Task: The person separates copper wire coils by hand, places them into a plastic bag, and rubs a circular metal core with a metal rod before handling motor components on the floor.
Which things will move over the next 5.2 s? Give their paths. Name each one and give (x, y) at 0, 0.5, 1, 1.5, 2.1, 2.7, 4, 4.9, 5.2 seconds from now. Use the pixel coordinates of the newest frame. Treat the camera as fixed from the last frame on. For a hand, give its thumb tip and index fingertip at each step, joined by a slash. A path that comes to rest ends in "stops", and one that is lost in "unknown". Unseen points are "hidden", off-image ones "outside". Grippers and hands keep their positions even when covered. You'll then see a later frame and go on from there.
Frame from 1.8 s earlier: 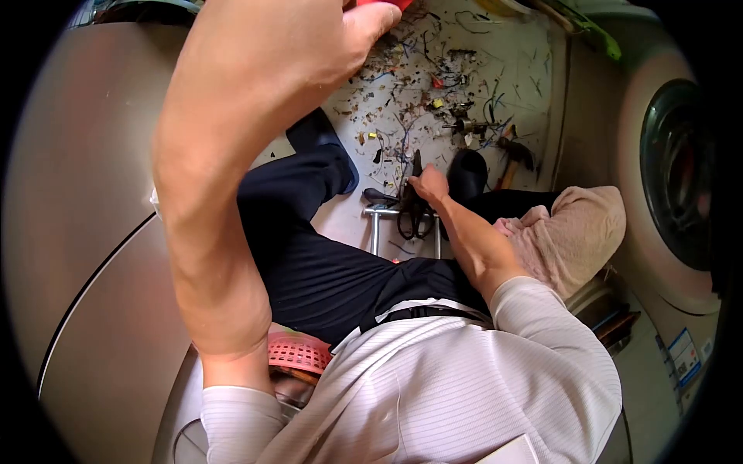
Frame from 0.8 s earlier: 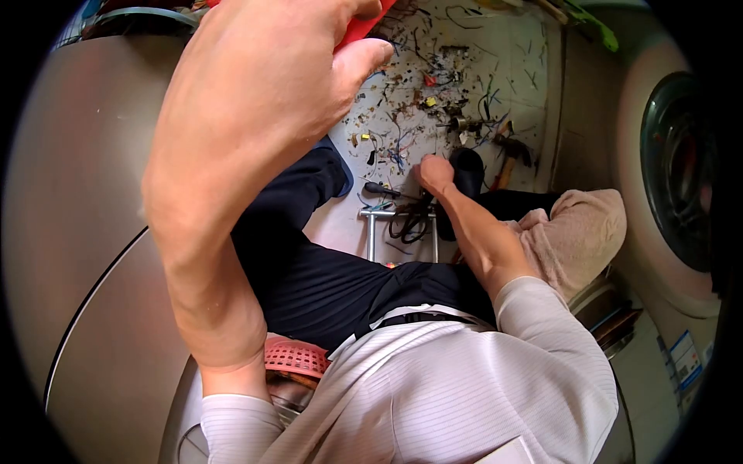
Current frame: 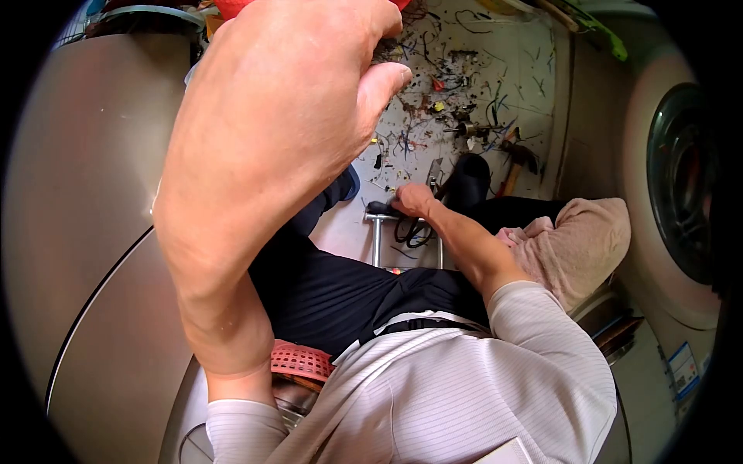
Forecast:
small piece of copper wire: hidden hidden hidden hidden (413, 126) (414, 131) (514, 156) (539, 153) (500, 160)
left hand: (408, 72)/(392, 31) (408, 81)/(402, 36) (416, 76)/(407, 36) (393, 79)/(381, 33) (380, 83)/(371, 42) (400, 78)/(390, 37) (496, 165)/(499, 154) (543, 162)/(533, 170) (500, 175)/(484, 173)
right hand: (393, 205)/(402, 199) (401, 134)/(408, 133) (420, 128)/(419, 128) (419, 141)/(415, 141) (409, 128)/(416, 126) (413, 132)/(416, 129) (535, 168)/(514, 170) (552, 154)/(533, 154) (510, 169)/(502, 161)

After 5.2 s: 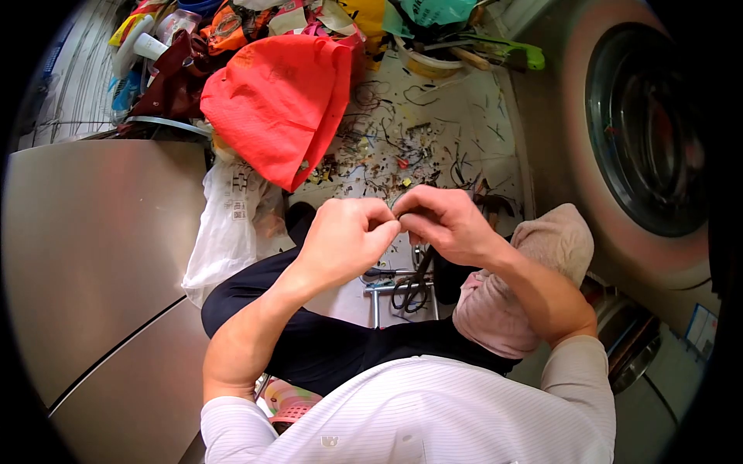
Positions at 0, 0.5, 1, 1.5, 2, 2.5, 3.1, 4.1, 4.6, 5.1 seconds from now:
small piece of copper wire: (395, 216) (388, 225) (404, 178) (592, 136) hidden hidden hidden hidden hidden hidden
left hand: (393, 226)/(388, 228) (356, 234)/(340, 227) (331, 215)/(318, 199) (335, 176)/(319, 154) (324, 191)/(315, 182) (343, 211)/(334, 197) (378, 259)/(374, 239) (369, 249)/(372, 226) (372, 281)/(371, 249) (376, 273)/(376, 246)
right hand: (405, 220)/(398, 216) (398, 234)/(402, 234) (406, 189)/(410, 187) (595, 148)/(585, 144) (516, 304)/(517, 302) (492, 313)/(491, 312) (554, 33)/(553, 33) unknown

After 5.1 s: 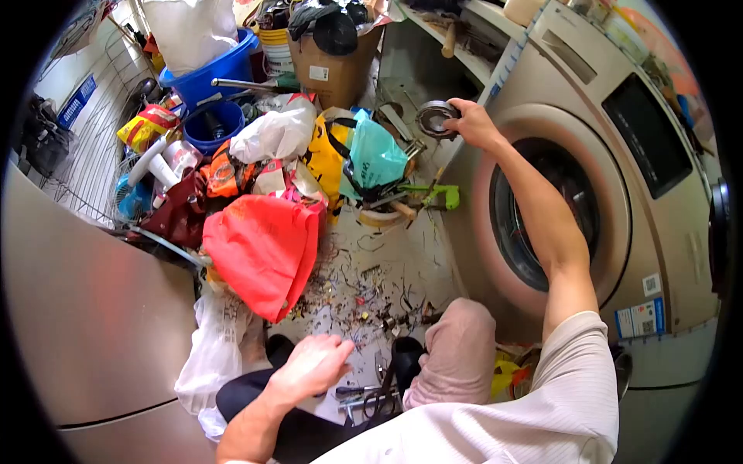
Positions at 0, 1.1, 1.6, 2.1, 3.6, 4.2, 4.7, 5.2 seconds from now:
dark ring magnet: (439, 118) (305, 296) (319, 290) (340, 290) (342, 309) (325, 303) (322, 298) (318, 296)
thin metal rod: hidden (293, 271) (306, 265) (338, 269) (338, 282) (337, 288) (335, 289) (328, 292)
left hand: (347, 368)/(345, 352) (276, 280)/(308, 267) (285, 272)/(326, 259) (317, 270)/(348, 264) (326, 288)/(347, 284) (319, 284)/(327, 283) (314, 281)/(320, 278) (314, 285)/(314, 280)
right hand: (446, 122)/(445, 110) (348, 324)/(356, 302) (379, 275)/(367, 275) (394, 265)/(397, 254) (382, 285)/(380, 287) (363, 317)/(365, 318) (363, 310)/(359, 321) (353, 317)/(353, 324)

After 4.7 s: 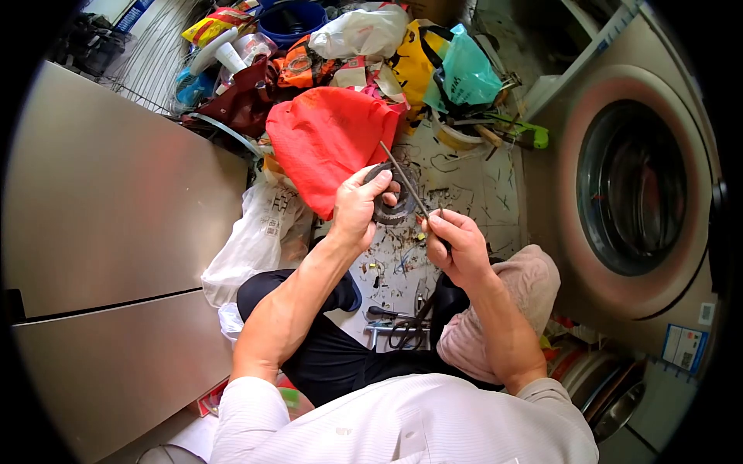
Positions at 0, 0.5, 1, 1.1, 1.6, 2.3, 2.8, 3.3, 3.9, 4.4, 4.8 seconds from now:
dark ring magnet: (390, 194) (385, 191) (396, 199) (401, 208) (404, 208) (389, 198) (376, 191) (389, 197) (367, 193) (371, 180) (378, 184)
thin metal rod: (407, 184) (399, 187) (408, 178) (418, 189) (508, 192) (518, 182) hidden hidden hidden hidden hidden
long rusty metal strip: hidden hidden hidden hidden hidden hidden hidden (486, 198) (553, 66) (515, 68) (560, 29)
left hand: (385, 171)/(393, 170) (383, 176)/(385, 172) (405, 199)/(405, 177) (413, 210)/(413, 191) (415, 209)/(415, 188) (398, 190)/(397, 172) (381, 186)/(376, 170) (392, 193)/(390, 175) (375, 187)/(372, 169) (377, 178)/(374, 161) (381, 186)/(379, 168)
right hand: (434, 216)/(426, 229) (421, 222)/(418, 231) (423, 226)/(421, 222) (419, 233)/(413, 228) (499, 202)/(494, 190) (512, 180)/(508, 182) (488, 148)/(485, 156) (476, 234)/(474, 240) (534, 96)/(532, 108) (524, 58)/(525, 69) (552, 35)/(549, 38)

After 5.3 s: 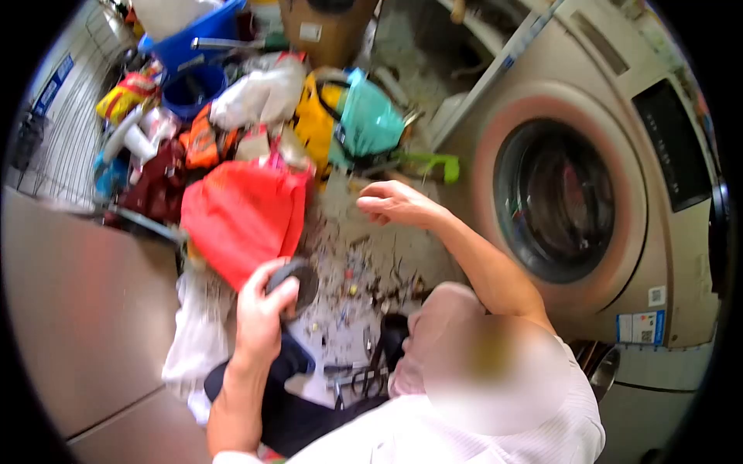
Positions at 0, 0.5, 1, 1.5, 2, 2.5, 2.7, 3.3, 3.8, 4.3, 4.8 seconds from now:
dark ring magnet: (293, 287) (307, 312) (323, 312) (350, 300) (319, 285) (324, 264) (320, 256) (312, 269) (304, 242) (305, 263) (321, 266)
red fabric bag: (246, 216) (246, 216) (246, 216) (246, 216) (246, 216) (246, 216) (246, 216) (235, 203) (235, 210) (232, 213) (236, 220)
left hand: (296, 284)/(294, 264) (295, 282)/(305, 279) (318, 283)/(328, 288) (224, 257)/(218, 246) (200, 264)/(197, 254) (242, 267)/(239, 255) (291, 300)/(290, 288) (245, 215)/(242, 216) (247, 224)/(247, 220) (241, 228)/(242, 226) (247, 232)/(250, 233)
right hand: (361, 202)/(361, 202) (311, 338)/(305, 283) (320, 337)/(313, 280) (346, 317)/(354, 281) (318, 301)/(320, 271) (331, 274)/(322, 246) (337, 264)/(310, 250) (323, 274)/(303, 260) (313, 253)/(295, 234) (315, 268)/(293, 255) (334, 279)/(313, 253)

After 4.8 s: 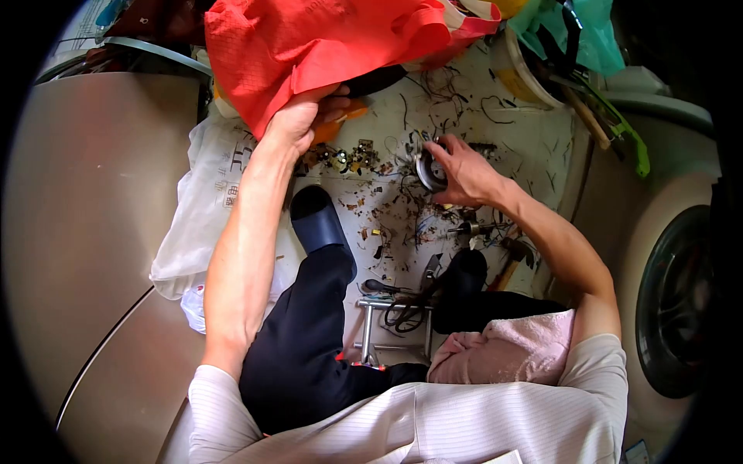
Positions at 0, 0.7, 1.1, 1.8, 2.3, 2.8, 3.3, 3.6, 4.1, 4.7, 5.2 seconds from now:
dark ring magnet: (433, 169) (429, 154) (443, 167) (468, 183) (472, 176) (471, 177) (470, 179) (465, 180) (411, 157) (468, 158) (440, 185)
red fabric bag: (319, 49) (320, 56) (319, 64) stops
left hand: (333, 74)/(338, 77) (346, 90)/(352, 100) (379, 133)/(387, 119) (427, 167)/(436, 157) (438, 172)/(442, 158) (433, 160)/(436, 159) (427, 159)/(432, 158) (377, 173)/(375, 171) (374, 198)/(372, 196) (363, 201)/(360, 199) (356, 202)/(355, 199)
right hand: (444, 196)/(428, 144) (437, 177)/(423, 133) (442, 194)/(440, 136) (492, 193)/(462, 167) (496, 173)/(465, 160) (496, 172)/(467, 162) (493, 173)/(464, 164) (467, 189)/(468, 182) (413, 165)/(418, 162) (468, 169)/(463, 162) (446, 191)/(441, 185)

